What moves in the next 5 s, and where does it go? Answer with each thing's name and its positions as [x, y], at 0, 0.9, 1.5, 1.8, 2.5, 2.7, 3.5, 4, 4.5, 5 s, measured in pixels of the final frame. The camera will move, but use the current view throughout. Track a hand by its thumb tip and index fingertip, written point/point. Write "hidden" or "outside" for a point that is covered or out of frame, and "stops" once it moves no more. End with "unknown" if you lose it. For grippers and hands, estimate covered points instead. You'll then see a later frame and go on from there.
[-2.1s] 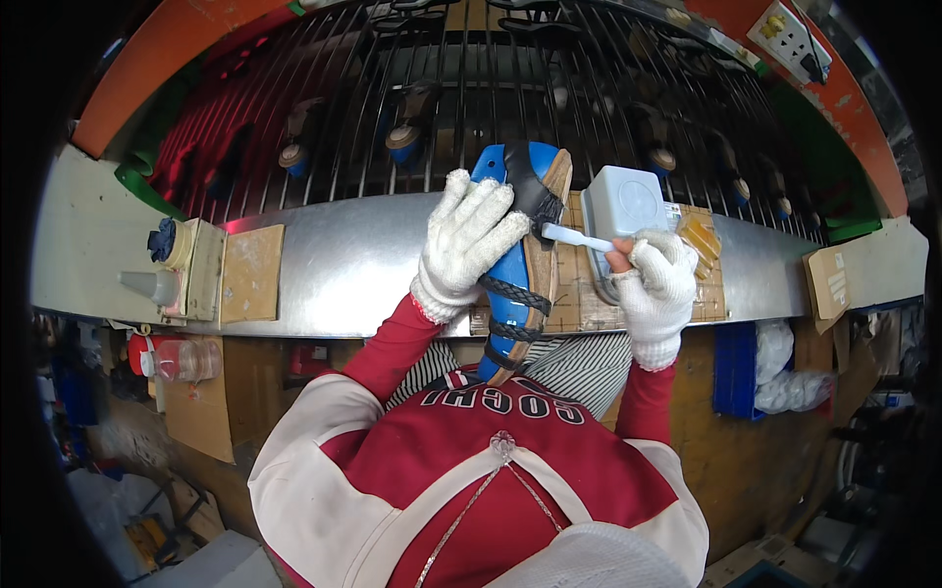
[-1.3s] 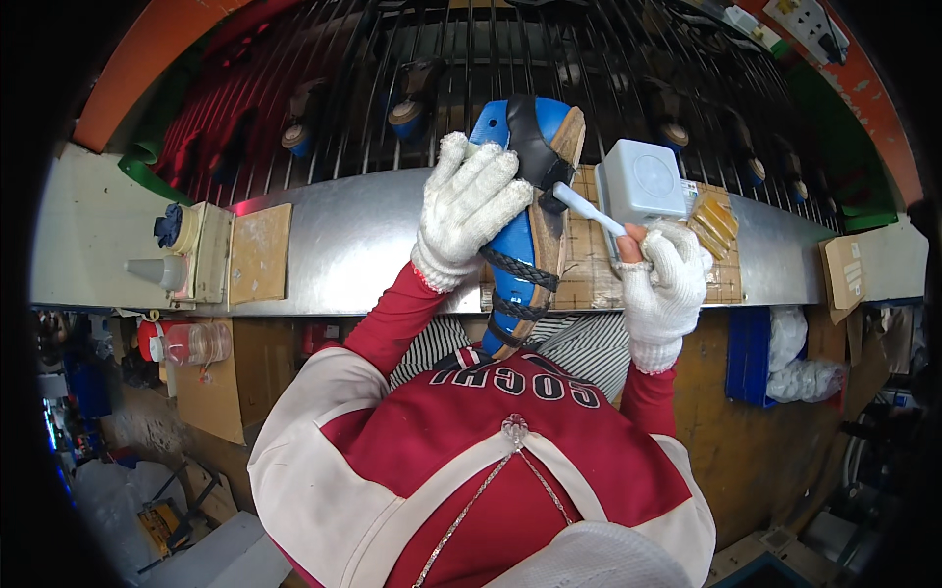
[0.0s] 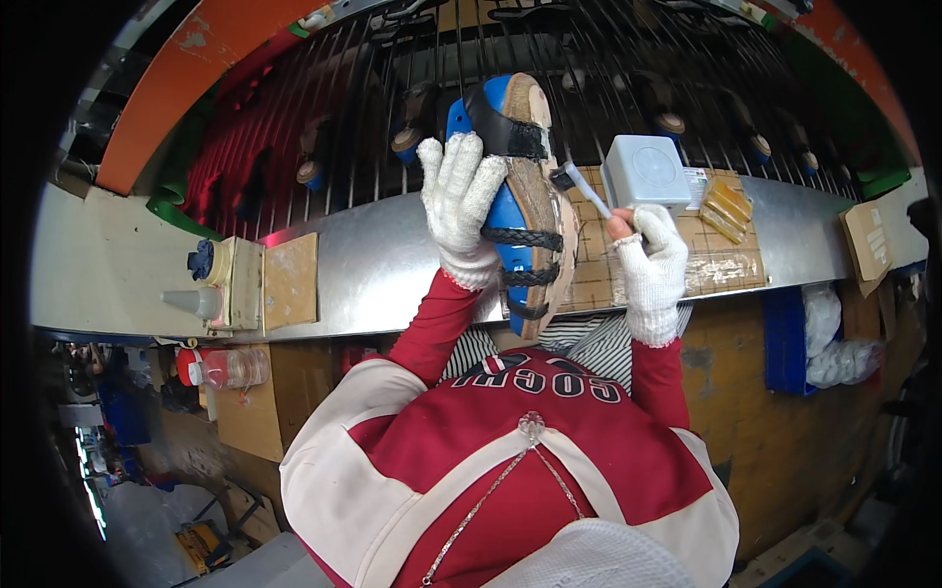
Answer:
black-strapped sandal on blue last: [520, 203] [496, 208] [504, 199] [504, 190] [519, 180] [538, 181] [585, 225] [591, 261] [525, 241] [482, 266]
pale blue toothbrush: [592, 196] [577, 259] [582, 236] [584, 246] [596, 227] [603, 222] [624, 194] [628, 185] [689, 267] [681, 261]
left hand: [513, 191]/[502, 161] [499, 203]/[475, 168] [500, 193]/[477, 154] [496, 186]/[475, 144] [502, 187]/[485, 137] [522, 189]/[499, 139] [576, 302]/[588, 249] [572, 333]/[609, 283] [488, 186]/[538, 180] [418, 228]/[489, 222]
right hand: [609, 226]/[611, 222] [593, 275]/[598, 267] [592, 262]/[598, 255] [594, 267]/[601, 257] [605, 251]/[613, 242] [606, 244]/[613, 234] [624, 211]/[633, 197] [638, 206]/[642, 197] [705, 289]/[712, 292] [698, 279]/[705, 280]

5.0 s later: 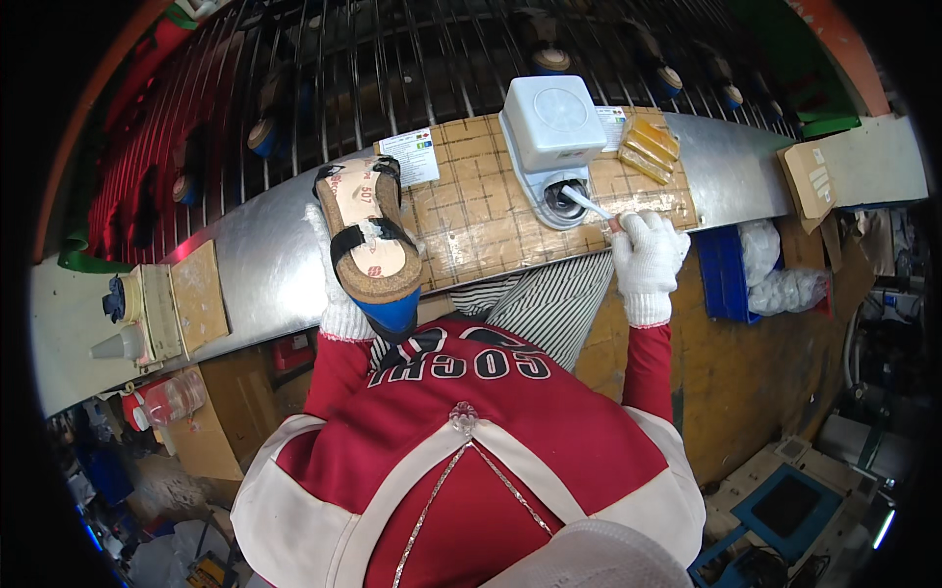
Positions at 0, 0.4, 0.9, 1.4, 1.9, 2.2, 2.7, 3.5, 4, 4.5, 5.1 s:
black-strapped sandal on blue last: [371, 243] [392, 226] [419, 217] [385, 236] [383, 234] [384, 230] [402, 223] [405, 223] [407, 201] [401, 192] [374, 213]
pale blue toothbrush: [592, 207] [594, 219] [565, 156] [449, 188] [436, 152] [449, 164] [460, 165] [468, 175] [477, 201] [488, 231] [483, 239]
left hand: [297, 217]/[373, 193] [332, 205]/[381, 185] [389, 190]/[426, 178] [376, 237]/[397, 191] [372, 240]/[404, 202] [355, 220]/[408, 188] [367, 191]/[406, 169] [373, 189]/[410, 165] [366, 163]/[402, 143] [361, 157]/[395, 139] [341, 180]/[360, 169]
right hand: [613, 225]/[622, 225] [615, 227]/[619, 237] [581, 182]/[584, 176] [473, 209]/[481, 194] [466, 173]/[474, 158] [473, 177]/[478, 161] [483, 182]/[486, 169] [490, 193]/[496, 176] [500, 214]/[505, 196] [509, 233]/[516, 213] [505, 251]/[507, 234]

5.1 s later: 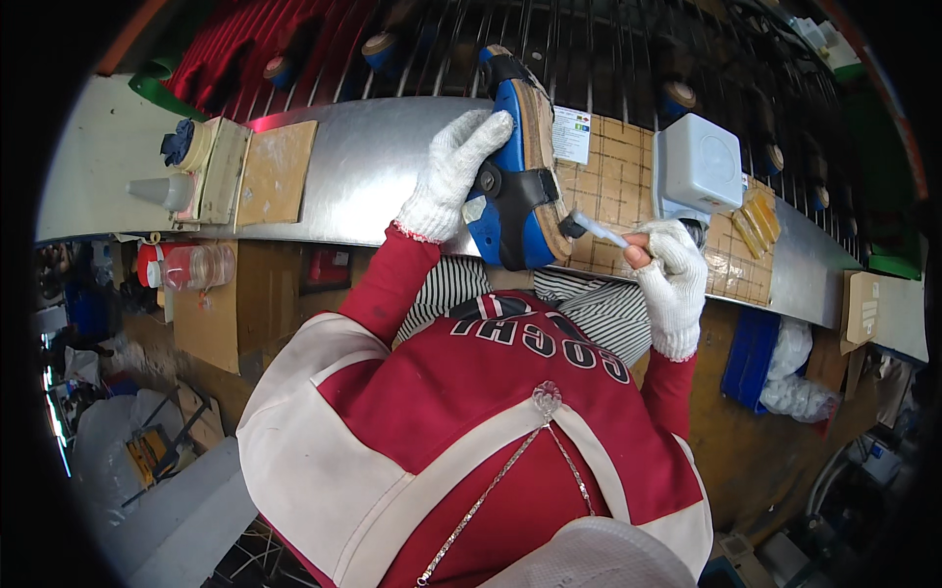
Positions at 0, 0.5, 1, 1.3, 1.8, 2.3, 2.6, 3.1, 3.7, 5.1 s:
black-strapped sandal on blue last: [523, 165] [520, 163] [548, 174] [545, 191] [553, 218] [534, 185] [523, 135] [506, 38] [507, 27] [507, 27]
pale blue toothbrush: [605, 234] [597, 214] [605, 201] [585, 200] [598, 208] [640, 142] [620, 183] [618, 192] [637, 188] [714, 53]
black-strapped sandal on blue last: [674, 79] [674, 79] [674, 79] [674, 79] [674, 79] [674, 79] [674, 79] [674, 79] [674, 79] [641, 82]
left hand: [504, 120]/[514, 118] [502, 118]/[514, 117] [539, 113]/[578, 130] [584, 206]/[594, 167] [524, 174]/[582, 198] [477, 120]/[555, 143] [499, 120]/[536, 140] [479, 42]/[506, 54] [481, 58]/[506, 75] [573, 70]/[649, 84]
right hand: [621, 252]/[626, 239] [614, 235]/[622, 219] [616, 218]/[625, 199] [607, 214]/[613, 194] [626, 220]/[633, 207] [658, 178]/[672, 178] [622, 205]/[620, 196] [630, 205]/[600, 191] [651, 206]/[619, 201] [694, 93]/[702, 80]

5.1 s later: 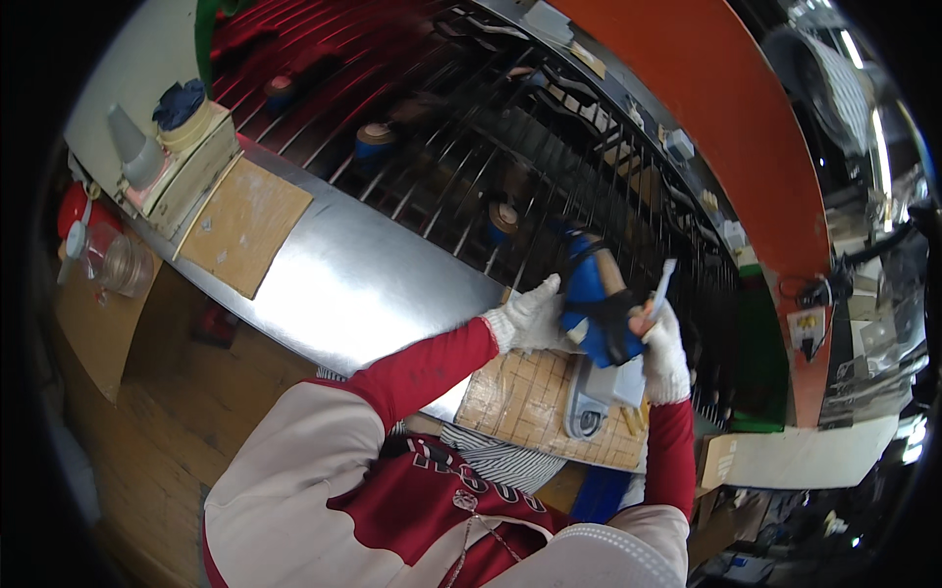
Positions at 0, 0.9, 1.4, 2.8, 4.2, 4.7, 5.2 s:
pale blue toothbrush: [661, 291] [591, 431] [591, 425] [603, 374] [576, 404] [602, 380] [568, 404]
black-strapped sandal on blue last: [596, 298] [577, 397] [570, 422] [543, 398] [564, 378] [559, 375] [562, 367]
left hand: [554, 275]/[595, 294] [579, 439]/[588, 345] [572, 438]/[584, 367] [529, 389]/[553, 399] [555, 360]/[579, 372] [548, 361]/[572, 377] [554, 347]/[579, 353]
right hand: [633, 319]/[641, 307] [592, 452]/[597, 455] [594, 445]/[598, 446] [601, 400]/[612, 395] [579, 425]/[579, 417] [604, 403]/[619, 399] [569, 417]/[576, 408]

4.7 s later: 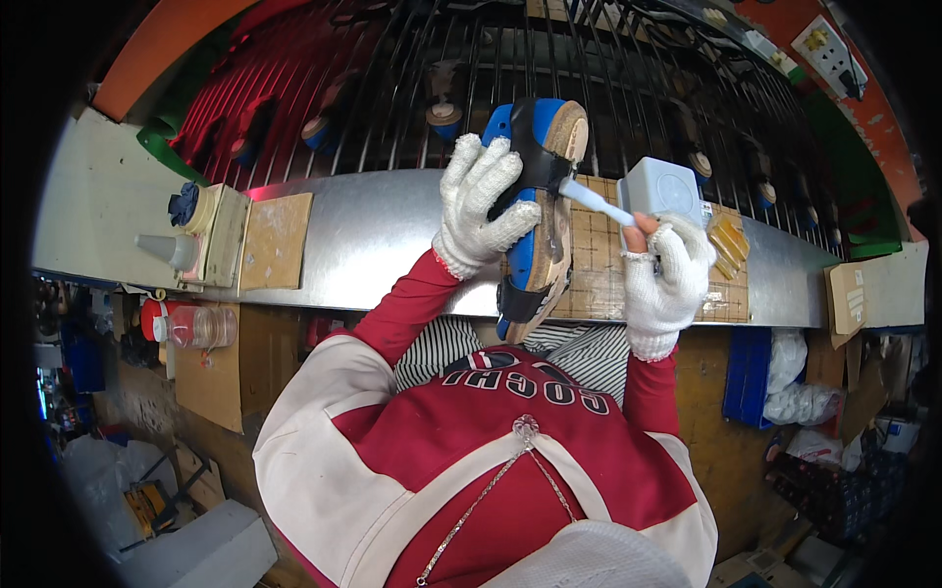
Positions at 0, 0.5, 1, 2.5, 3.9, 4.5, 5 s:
pale blue toothbrush: [602, 206] [587, 251] [604, 203] [598, 254] [645, 190] [651, 217] [662, 278]
black-strapped sandal on blue last: [537, 218] [533, 206] [548, 203] [544, 203] [594, 203] [600, 269] [568, 255]
left hand: [535, 211]/[545, 212] [533, 195]/[530, 181] [546, 185]/[540, 159] [529, 185]/[525, 138] [582, 283]/[586, 209] [582, 346]/[613, 291] [557, 276]/[579, 235]
right hand: [621, 233]/[634, 221] [595, 265]/[600, 252] [615, 238]/[618, 235] [609, 278]/[613, 272] [654, 209]/[663, 197] [653, 226]/[661, 211] [672, 297]/[673, 293]

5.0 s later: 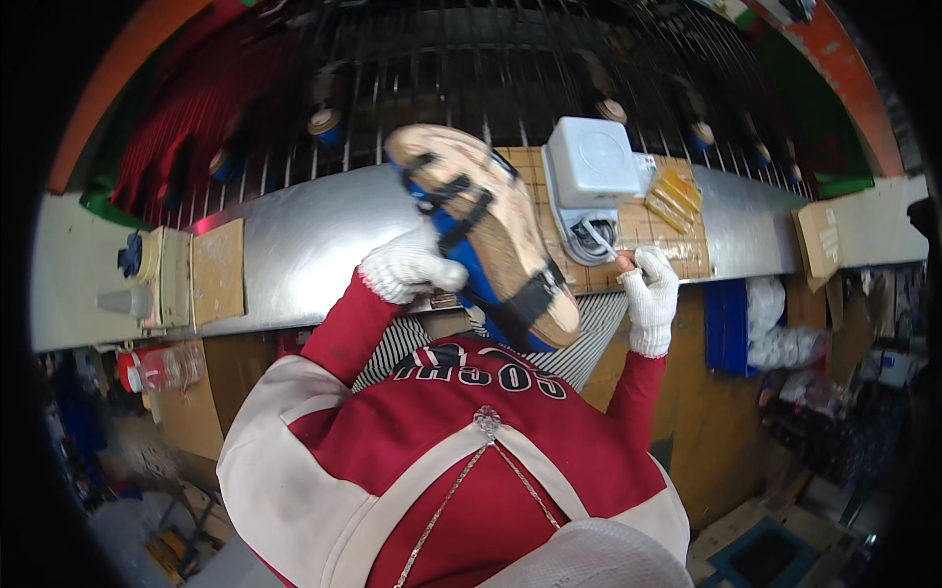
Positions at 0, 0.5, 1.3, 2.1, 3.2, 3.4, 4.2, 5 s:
pale blue toothbrush: [603, 243] [613, 249] [546, 201] [547, 193] [564, 227] [562, 204] [536, 233] [531, 254]
black-strapped sandal on blue last: [483, 238] [394, 224] [489, 241] [476, 242] [500, 257] [499, 256] [474, 246] [470, 233]
left hand: [467, 265]/[498, 213] [387, 203]/[436, 193] [485, 225]/[487, 209] [473, 211]/[481, 200] [485, 206]/[505, 208] [475, 207]/[497, 207] [465, 214]/[466, 202] [470, 196]/[460, 180]
right hand: [618, 262]/[619, 257] [634, 272]/[641, 272] [563, 226]/[573, 217] [566, 213]/[578, 203] [583, 238]/[596, 227] [579, 229]/[588, 222] [555, 250]/[569, 244] [558, 268]/[568, 253]

